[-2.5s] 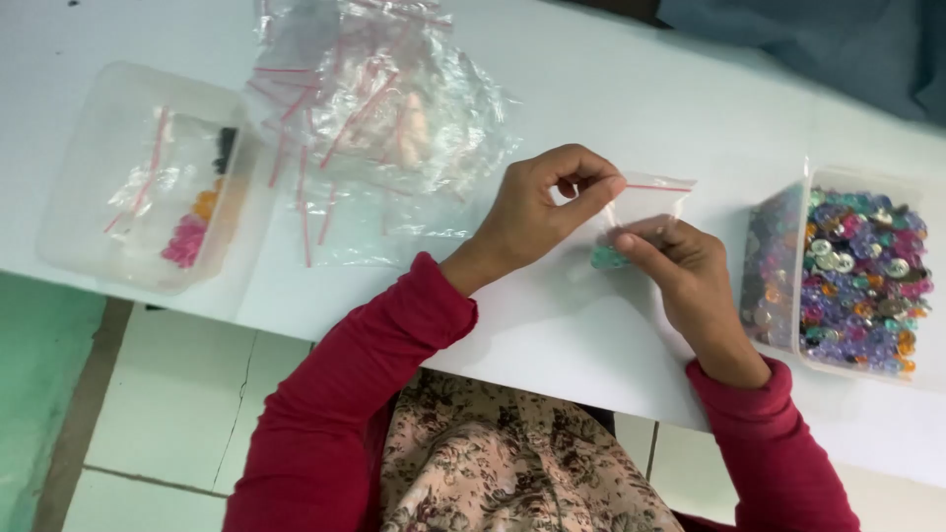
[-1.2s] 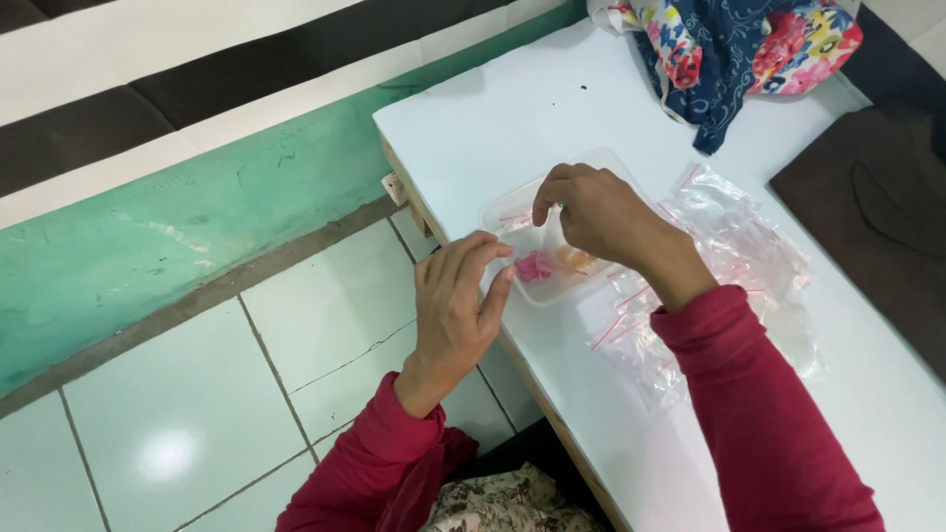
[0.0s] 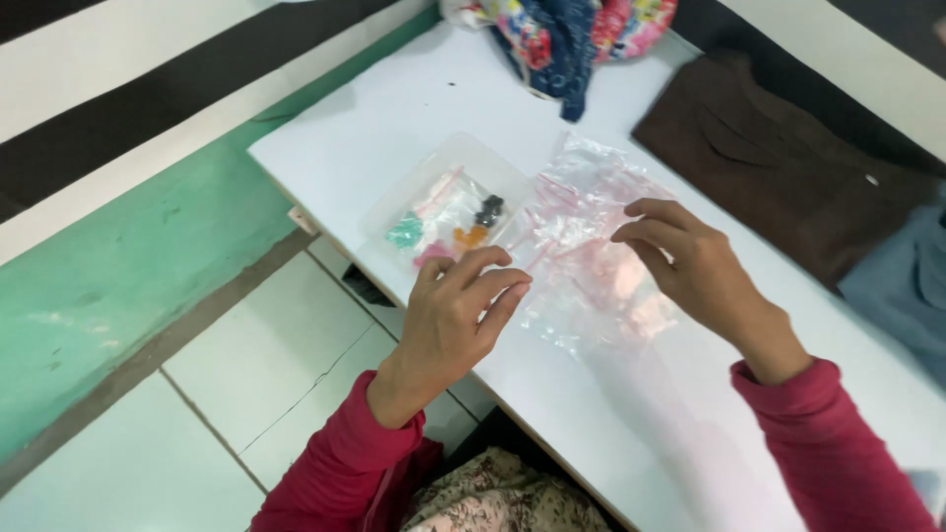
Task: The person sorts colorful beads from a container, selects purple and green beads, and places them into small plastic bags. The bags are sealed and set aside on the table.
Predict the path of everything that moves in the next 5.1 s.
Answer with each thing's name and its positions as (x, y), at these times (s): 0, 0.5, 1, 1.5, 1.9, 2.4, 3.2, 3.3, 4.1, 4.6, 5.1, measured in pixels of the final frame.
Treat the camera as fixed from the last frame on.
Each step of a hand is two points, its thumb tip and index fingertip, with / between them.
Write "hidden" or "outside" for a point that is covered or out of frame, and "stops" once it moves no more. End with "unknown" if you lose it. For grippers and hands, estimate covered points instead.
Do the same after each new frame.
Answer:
purple bead: hidden hidden hidden hidden hidden hidden outside outside (773, 461) (771, 448) (769, 436)
left hand: (524, 289)/(525, 278) outside/(845, 528) (907, 531)/outside outside (927, 530)/outside outside outside outside (783, 447)/(786, 443) (892, 487)/(898, 482) outside
right hand: (629, 237)/(616, 233) outside outside outside outside outside outside outside (793, 475)/(802, 455) outside/(893, 528) outside

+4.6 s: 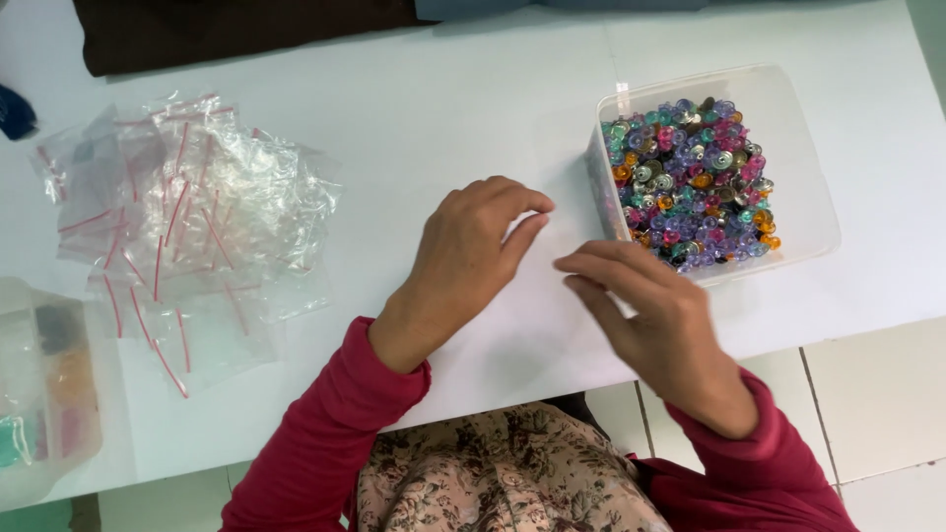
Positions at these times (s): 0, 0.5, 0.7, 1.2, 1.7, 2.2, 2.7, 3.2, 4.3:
purple bead: hidden hidden hidden hidden (520, 238) (479, 230) stops
purple bead: hidden hidden hidden hidden (534, 236) (499, 227) stops
left hand: (543, 219)/(547, 207) (645, 211)/(652, 233) (635, 221)/(646, 237) (639, 200)/(657, 216) (519, 248)/(522, 226) (477, 234)/(475, 219) (560, 211)/(563, 199) (648, 223)/(657, 244) (608, 211)/(596, 218)
right hand: (567, 280)/(556, 264) (697, 225)/(710, 244) (673, 232)/(691, 243) (690, 216)/(684, 209) (537, 247)/(535, 226) (506, 234)/(499, 219) (567, 275)/(559, 264) (709, 241)/(712, 251) (619, 219)/(617, 192)

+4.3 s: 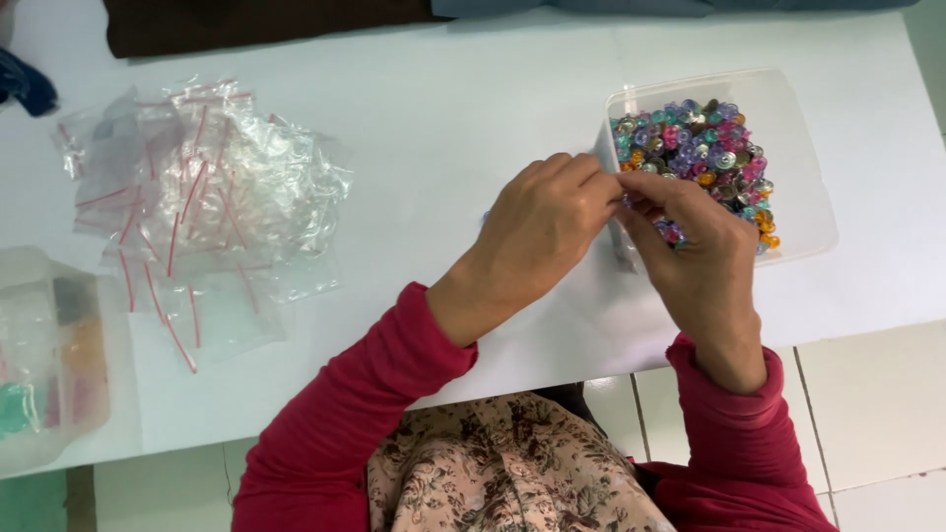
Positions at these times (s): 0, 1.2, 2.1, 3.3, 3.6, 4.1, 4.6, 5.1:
purple bead: (624, 198) hidden (502, 205) stops
left hand: (613, 200)/(602, 207) (615, 215)/(612, 211) (640, 225)/(650, 226) (481, 214)/(483, 198) (523, 193)/(524, 184) (655, 190)/(668, 210) (644, 198)/(652, 204) (643, 194)/(649, 198)
right hand: (624, 207)/(624, 180) (662, 213)/(651, 201) (673, 235)/(671, 219) (517, 220)/(505, 204) (542, 255)/(531, 245) (716, 207)/(700, 200) (693, 219)/(685, 201) (693, 217)/(685, 198)

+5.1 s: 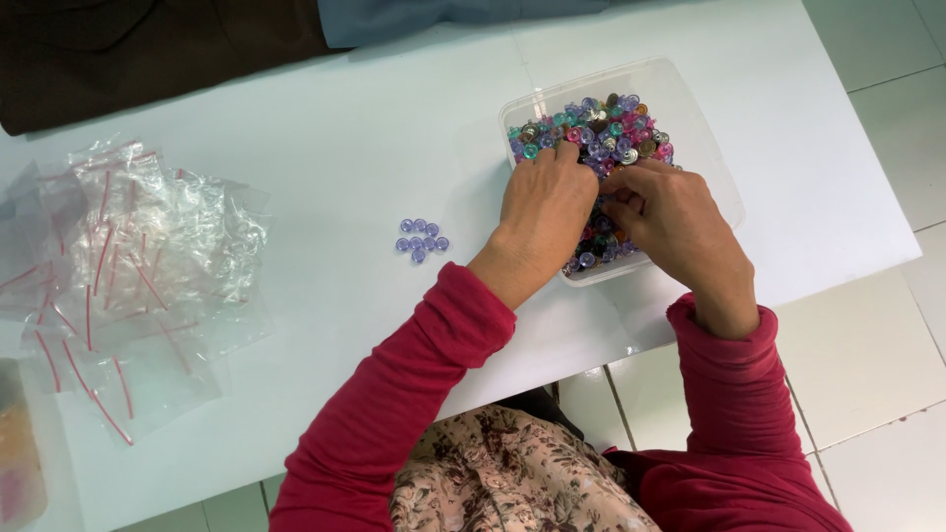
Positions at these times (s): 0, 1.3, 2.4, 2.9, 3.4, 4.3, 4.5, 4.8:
clear zip bag with red seal: hidden hidden (179, 349) (213, 330) (185, 336) (191, 293) (267, 253) (332, 229)
purple bead: hidden (413, 232) (411, 196) stops
purple bead: hidden (428, 221) (427, 190) stops
left hand: (564, 194)/(569, 197) (397, 250)/(394, 232) (151, 371)/(155, 352) (148, 368)/(156, 352) (158, 357)/(174, 352) (204, 272)/(224, 256) (279, 242)/(284, 250) (347, 226)/(339, 231)
right hand: (613, 211)/(603, 193) (424, 233)/(408, 222) (184, 295)/(167, 273) (205, 294)/(207, 288) (170, 301)/(169, 274) (289, 271)/(288, 249) (346, 229)/(335, 213) (360, 227)/(346, 204)

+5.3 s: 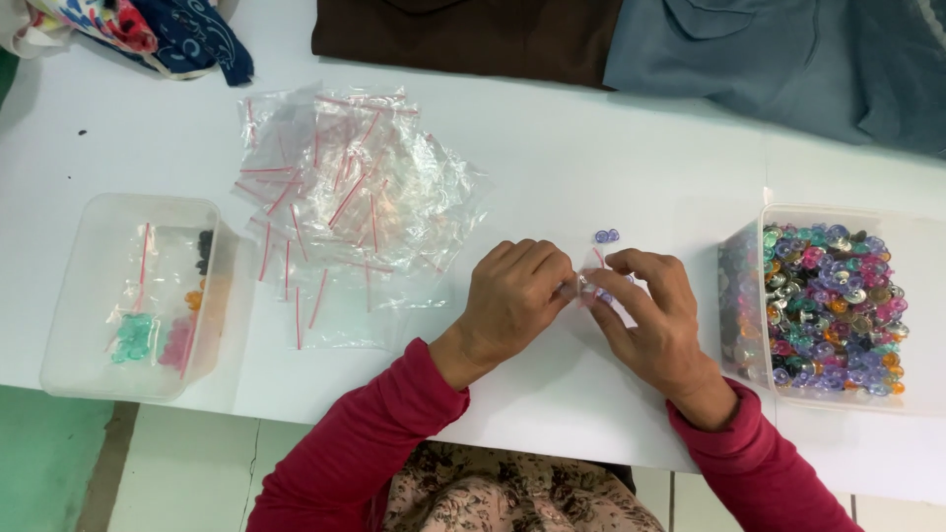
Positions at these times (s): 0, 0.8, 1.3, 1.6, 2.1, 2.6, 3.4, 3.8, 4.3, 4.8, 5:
clear zip bag with red seal: (585, 278) (578, 302) (554, 265) (556, 272) (558, 277) (551, 254) (551, 257) (548, 256) (555, 263) (552, 257) (556, 268)
left hand: (579, 277)/(564, 287) (598, 350)/(612, 276) (573, 299)/(578, 236) (576, 305)/(579, 245) (578, 310)/(580, 249) (573, 285)/(570, 216) (575, 282)/(570, 220) (567, 275)/(564, 221) (575, 285)/(574, 230) (571, 276)/(567, 223) (568, 288)/(571, 241)
right hand: (591, 289)/(590, 272) (581, 326)/(582, 326) (658, 254)/(639, 241) (624, 250)/(616, 228) (623, 250)/(619, 234) (614, 253)/(601, 237) (618, 253)/(607, 240) (584, 275)/(587, 264) (606, 264)/(604, 250) (597, 292)/(604, 279) (604, 273)/(606, 257)

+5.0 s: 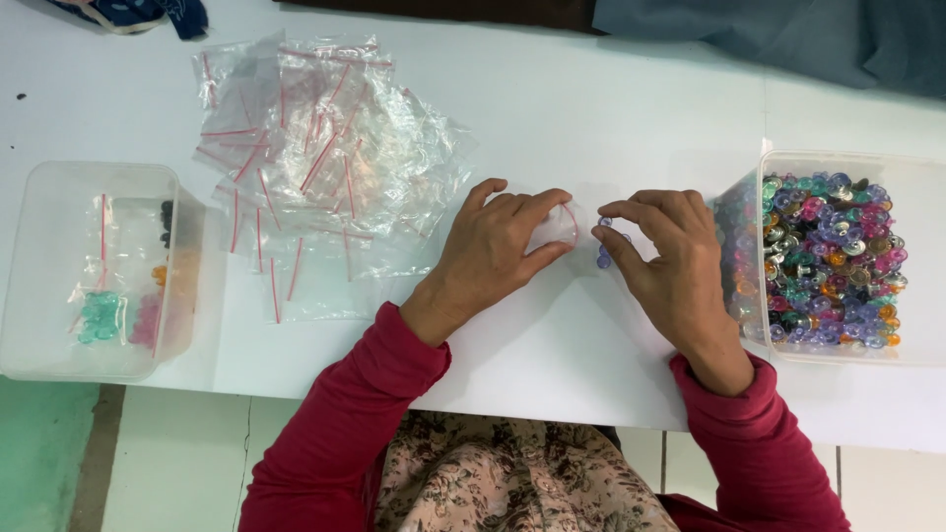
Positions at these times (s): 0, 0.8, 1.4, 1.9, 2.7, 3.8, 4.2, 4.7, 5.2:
clear zip bag with red seal: (551, 226) (546, 208) (545, 203) (564, 236) (552, 208) (529, 198) (561, 232) (524, 193) (560, 232)
left hand: (565, 247)/(567, 196) (569, 228)/(560, 165) (571, 222)/(557, 154) (575, 256)/(580, 205) (575, 224)/(565, 164) (553, 206)/(531, 146) (574, 253)/(576, 200) (545, 199)/(520, 140) (573, 252)/(574, 200)
right hand: (603, 229)/(605, 212) (606, 234)/(603, 224) (638, 211)/(628, 200) (626, 224)/(618, 211) (610, 244)/(602, 235) (599, 268)/(597, 258) (603, 238)/(595, 229) (614, 262)/(606, 247) (606, 243)/(599, 234)

